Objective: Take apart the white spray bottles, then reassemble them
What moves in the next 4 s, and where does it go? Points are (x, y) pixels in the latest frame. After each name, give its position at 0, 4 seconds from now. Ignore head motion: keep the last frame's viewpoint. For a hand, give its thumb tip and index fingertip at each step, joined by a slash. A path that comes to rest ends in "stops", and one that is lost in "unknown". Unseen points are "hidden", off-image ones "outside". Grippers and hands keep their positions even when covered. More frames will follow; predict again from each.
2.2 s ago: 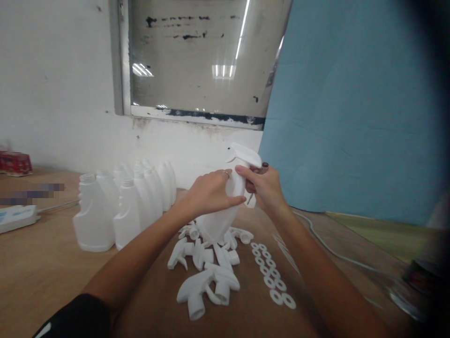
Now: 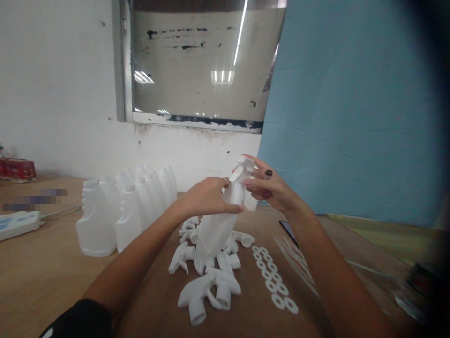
white plastic bottle: (217, 225) (76, 229)
white trigger spray head: (242, 171) (290, 214)
clear-handled screwdriver: (266, 174) (317, 225)
left hand: (245, 209)/(232, 194) (131, 258)/(129, 258)
right hand: (243, 182)/(242, 161) (298, 221)/(295, 220)

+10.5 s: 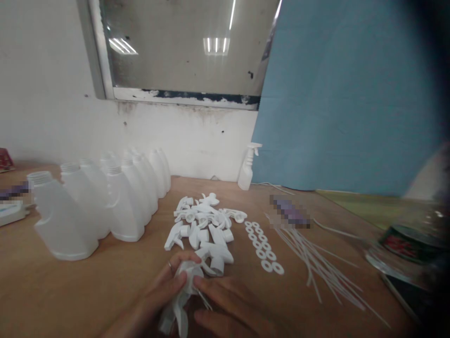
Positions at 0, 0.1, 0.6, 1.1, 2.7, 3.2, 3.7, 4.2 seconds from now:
white trigger spray head: (182, 289) (187, 282) (155, 267) (160, 263) (155, 269) stops
white plastic bottle: (245, 175) (245, 175) (245, 175) (245, 175) (257, 176) (175, 228) (174, 249) (174, 263)
white trigger spray head: (254, 148) (254, 148) (254, 148) (254, 148) (236, 140) (111, 124) (166, 154) (186, 165)
clear-handled screwdriver: hidden (207, 298) (337, 302) (338, 296) (264, 142) (207, 184) (210, 180) (216, 185)
left hand: (187, 271)/(198, 262) (190, 291)/(196, 255) (149, 269)/(155, 243) (157, 264)/(160, 247) (161, 245)/(165, 232) (156, 212)/(132, 177) unknown

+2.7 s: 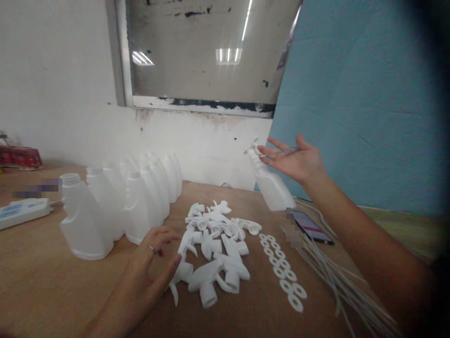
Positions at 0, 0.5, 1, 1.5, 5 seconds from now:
white plastic bottle: (274, 188) (197, 243) (191, 264) (188, 279) (126, 227)
white trigger spray head: (252, 150) (158, 141) (193, 166) (206, 175) (318, 208)
clear-handled screwdriver: (283, 153) (241, 201) (234, 193) (239, 198) hidden
left hand: (177, 255)/(180, 242) (178, 223)/(152, 184) unknown
right hand: (294, 145)/(267, 146) (258, 91)/(187, 127) (208, 176)/(202, 191) (211, 194)/(225, 209) (320, 209)/(315, 217)

